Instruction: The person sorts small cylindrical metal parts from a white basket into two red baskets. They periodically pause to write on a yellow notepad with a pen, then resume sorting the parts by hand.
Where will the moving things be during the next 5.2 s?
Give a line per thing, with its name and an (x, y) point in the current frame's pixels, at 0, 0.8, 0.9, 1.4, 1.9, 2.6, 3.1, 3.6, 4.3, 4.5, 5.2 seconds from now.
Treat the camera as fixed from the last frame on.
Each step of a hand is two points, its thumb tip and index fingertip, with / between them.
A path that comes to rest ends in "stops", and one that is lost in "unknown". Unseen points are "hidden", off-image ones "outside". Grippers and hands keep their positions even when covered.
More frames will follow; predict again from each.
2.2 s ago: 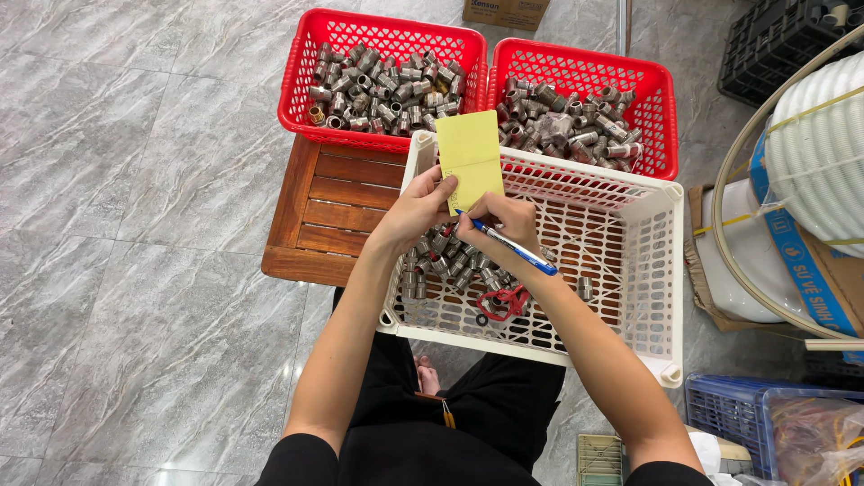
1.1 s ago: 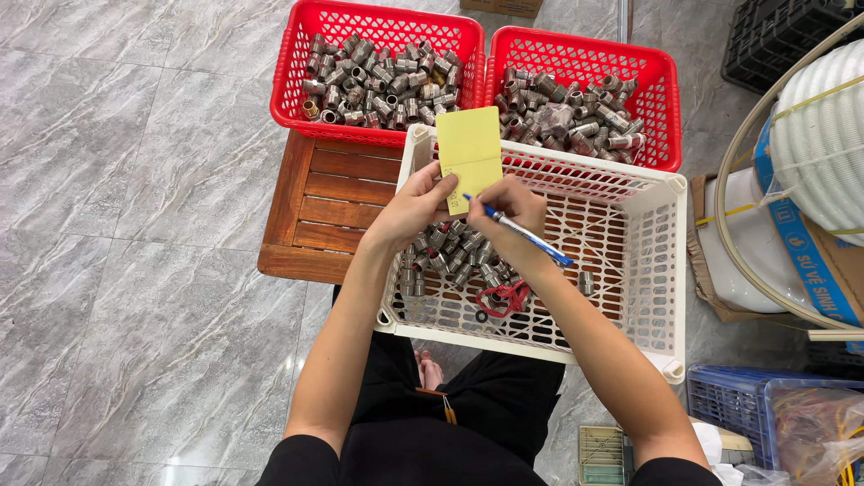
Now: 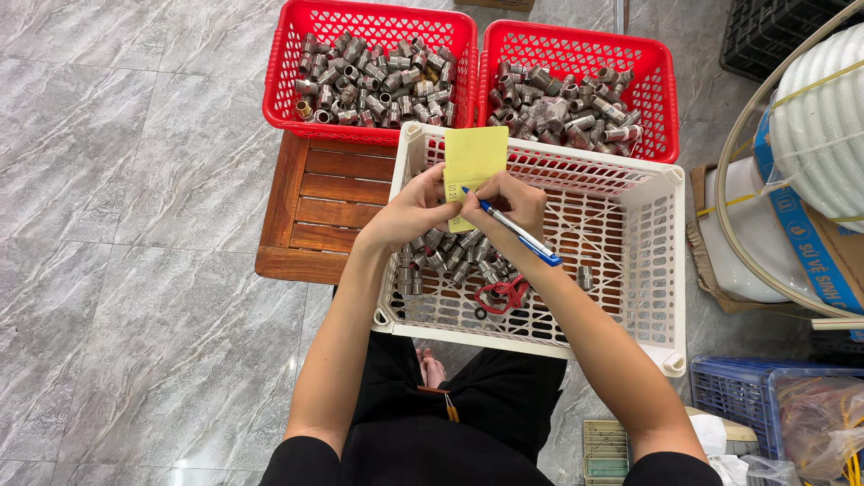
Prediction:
yellow notepad: (474, 173) (473, 172) (475, 172) (474, 173) (474, 173) (474, 176) (476, 174) (474, 176) (469, 182) (471, 191) (345, 189)
blue and white pen: (512, 227) (513, 227) (521, 224) (514, 224) (517, 225) (516, 226) (521, 224) (517, 227) (494, 198) (482, 171) (323, 168)
left hand: (465, 208)/(473, 171) (466, 206)/(474, 169) (465, 209)/(474, 172) (467, 209)/(475, 172) (466, 209)/(474, 173) (467, 207)/(473, 171) (466, 209)/(474, 171) (468, 208)/(474, 172) (465, 205)/(472, 167) (476, 203)/(479, 172) (337, 183)/(335, 183)
right hand: (473, 193)/(483, 200) (471, 195)/(481, 201) (477, 191)/(487, 199) (475, 191)/(485, 198) (478, 192)/(487, 199) (474, 195)/(483, 204) (481, 191)/(489, 201) (475, 195)/(485, 205) (493, 173)/(497, 144) (491, 176)/(493, 142) (558, 232)/(555, 225)

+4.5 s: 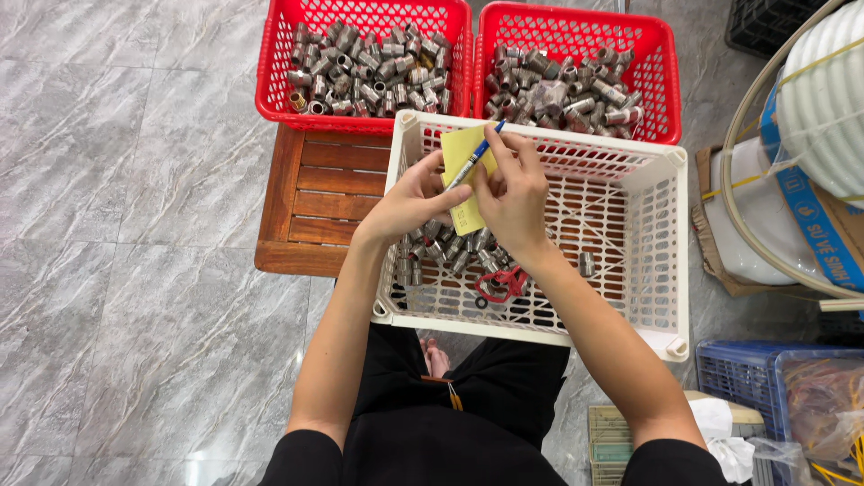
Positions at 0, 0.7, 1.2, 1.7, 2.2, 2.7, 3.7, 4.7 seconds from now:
yellow notepad: (467, 180) (345, 182) (360, 189) stops
blue and white pen: (474, 158) (328, 161) (355, 181) (340, 182) (329, 175) stops
silver metal fitting: (586, 265) (586, 265) (591, 270) (592, 262) (522, 116) (468, 121) (479, 172) hidden
left hand: (472, 192)/(475, 160) (333, 176)/(332, 176) (351, 192)/(322, 163) (341, 188)/(323, 169) (345, 189)/(325, 180) (344, 189)/(325, 179) (358, 174)/(350, 161) (451, 215)/(454, 209)
right hand: (487, 164)/(488, 129) (557, 219)/(555, 213) (576, 268)/(600, 263) (583, 258)/(583, 244) (533, 133)/(528, 107) (481, 119)/(486, 112) (488, 181)/(485, 167) (576, 328)/(589, 316)

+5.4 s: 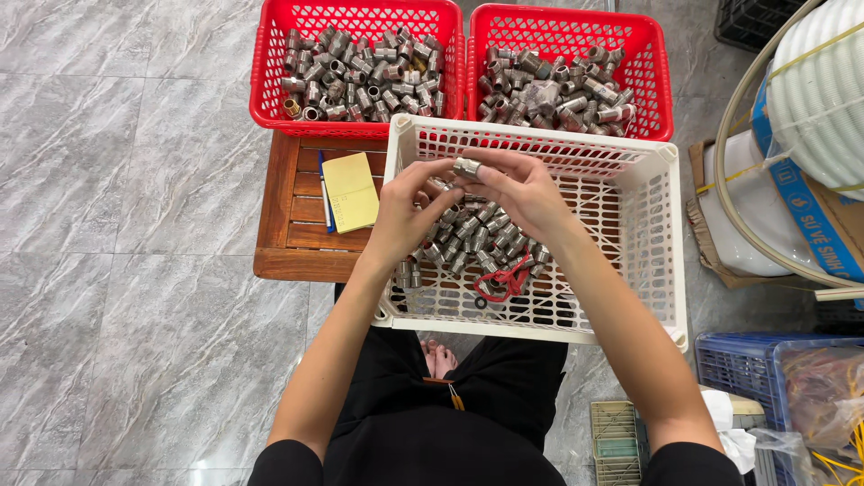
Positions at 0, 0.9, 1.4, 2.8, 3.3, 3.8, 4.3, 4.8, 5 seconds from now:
yellow notepad: (351, 192) (351, 192) (351, 192) (359, 186) (335, 177) (409, 182) (457, 188) (448, 183) (448, 182)
blue and white pen: (325, 192) (325, 192) (325, 192) (333, 170) (322, 166) (403, 166) (546, 180) (498, 226) (495, 226)
silver metal fitting: (467, 167) (460, 170) (450, 163) hidden hidden hidden hidden hidden hidden
left hand: (461, 192)/(457, 161) (448, 177)/(446, 169) (439, 171)/(438, 165) (358, 198)/(318, 190) (338, 186)/(332, 186) (406, 200)/(406, 175) (442, 187)/(446, 168) (429, 177)/(440, 169) (431, 179)/(443, 171)
right hand: (477, 173)/(463, 154) (471, 177)/(456, 160) (473, 173)/(460, 159) (475, 178)/(462, 173) (476, 177)/(463, 170) (458, 176)/(443, 157) (526, 138)/(531, 142) (460, 203)/(469, 202) (456, 203)/(467, 204)

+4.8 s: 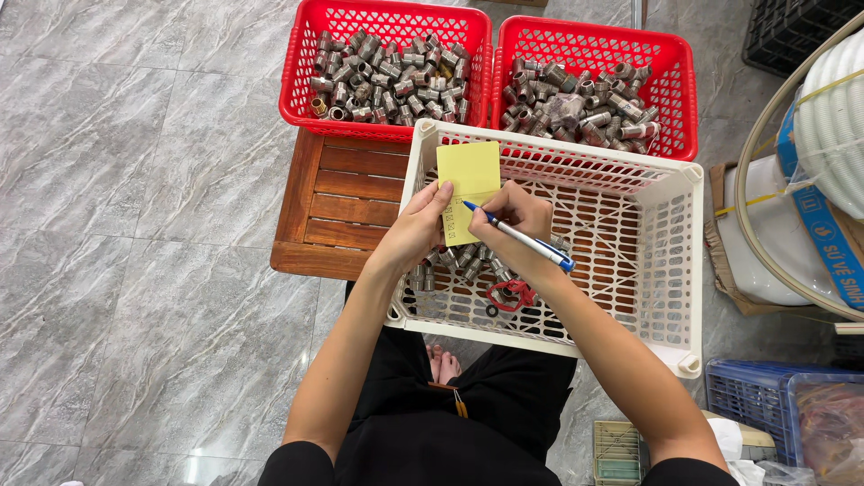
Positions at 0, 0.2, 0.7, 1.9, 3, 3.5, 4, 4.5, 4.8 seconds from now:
yellow notepad: (468, 190) (469, 190) (470, 190) (472, 199) (366, 201) stops
blue and white pen: (518, 236) (516, 235) (514, 237) (489, 210) (367, 200) stops
left hand: (451, 184)/(461, 176) (452, 186)/(464, 178) (451, 184)/(464, 174) (459, 186)/(473, 180) (379, 210)/(340, 198) (478, 189)/(491, 181) (478, 197)/(480, 182) (486, 189)/(483, 174) (500, 181)/(500, 171)
right hand: (480, 211)/(490, 210) (477, 211)/(487, 212) (478, 211)/(488, 214) (494, 192)/(489, 167) (521, 193)/(516, 183) (505, 204)/(510, 182) (513, 204)/(515, 191) (508, 203)/(516, 185) (507, 202)/(516, 175)

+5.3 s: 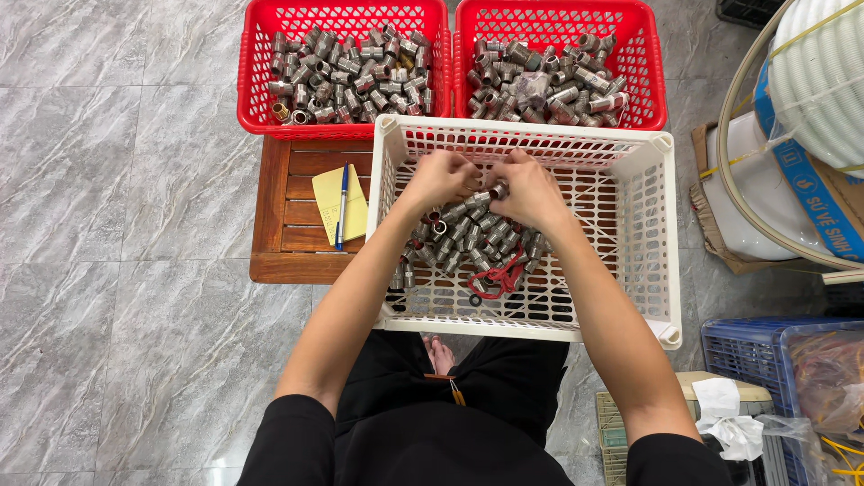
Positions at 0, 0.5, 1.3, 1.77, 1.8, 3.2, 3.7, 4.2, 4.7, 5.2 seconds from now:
metal fittings strung on a red cord: (482, 235) (482, 245) (543, 269) (541, 261) stops
silver metal fitting: hidden hidden hidden hidden hidden (460, 180) (464, 164) (461, 165) (477, 152) (477, 158)
left hand: (477, 174)/(479, 177) (456, 208)/(458, 191) (434, 174)/(440, 174) (456, 189)/(451, 176) (462, 191)/(452, 176) (457, 195)/(463, 170) (457, 169)/(463, 153) (457, 176)/(467, 158) (467, 165)/(471, 145) (470, 165)/(471, 147)
right hand: (496, 208)/(493, 194) (516, 249)/(507, 242) (650, 233)/(647, 242) (561, 193)/(560, 172) (551, 190)/(547, 168) (502, 198)/(496, 180) (464, 179)/(469, 155) (461, 178)/(462, 152) (473, 169)/(473, 141) (466, 169)/(471, 143)

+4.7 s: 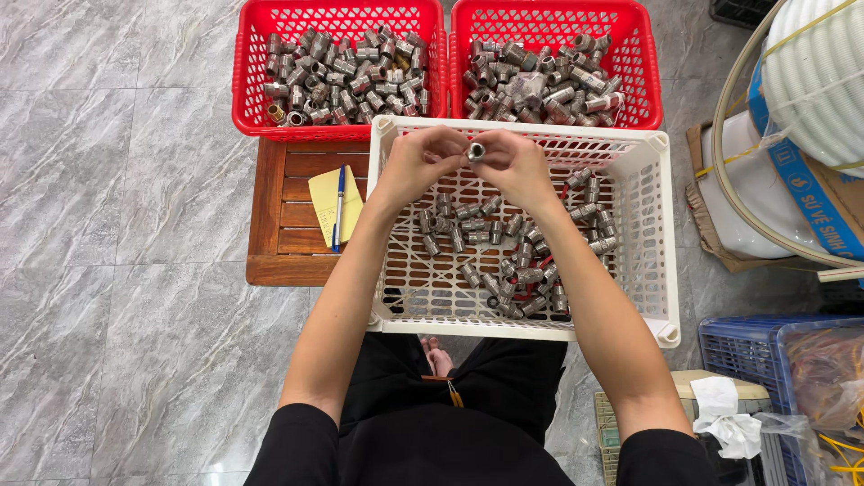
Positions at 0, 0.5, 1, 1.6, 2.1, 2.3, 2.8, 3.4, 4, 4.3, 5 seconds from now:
silver metal fitting: (475, 151) (475, 157) (468, 153) (409, 114) (297, 84) hidden hidden hidden hidden hidden hidden
silver metal fitting: hidden hidden hidden (412, 187) (412, 187) (412, 187) (422, 175) (435, 161) (362, 109) (356, 79) hidden
left hand: (465, 164)/(469, 144) (469, 164)/(469, 146) (457, 156)/(472, 142) (433, 115)/(425, 118) (312, 75)/(296, 64) (377, 95)/(383, 89) (411, 189)/(418, 183) (433, 181)/(440, 146) (359, 120)/(356, 97) (357, 94)/(341, 70) (423, 239)/(428, 207)
right hand: (471, 168)/(471, 140) (464, 168)/(469, 143) (466, 166)/(468, 141) (461, 172)/(458, 154) (460, 195)/(459, 180) (461, 195)/(460, 181) (464, 197)/(459, 186) (463, 197)/(460, 188) (463, 201)/(460, 188) (460, 202)/(461, 188) (473, 195)/(466, 188)

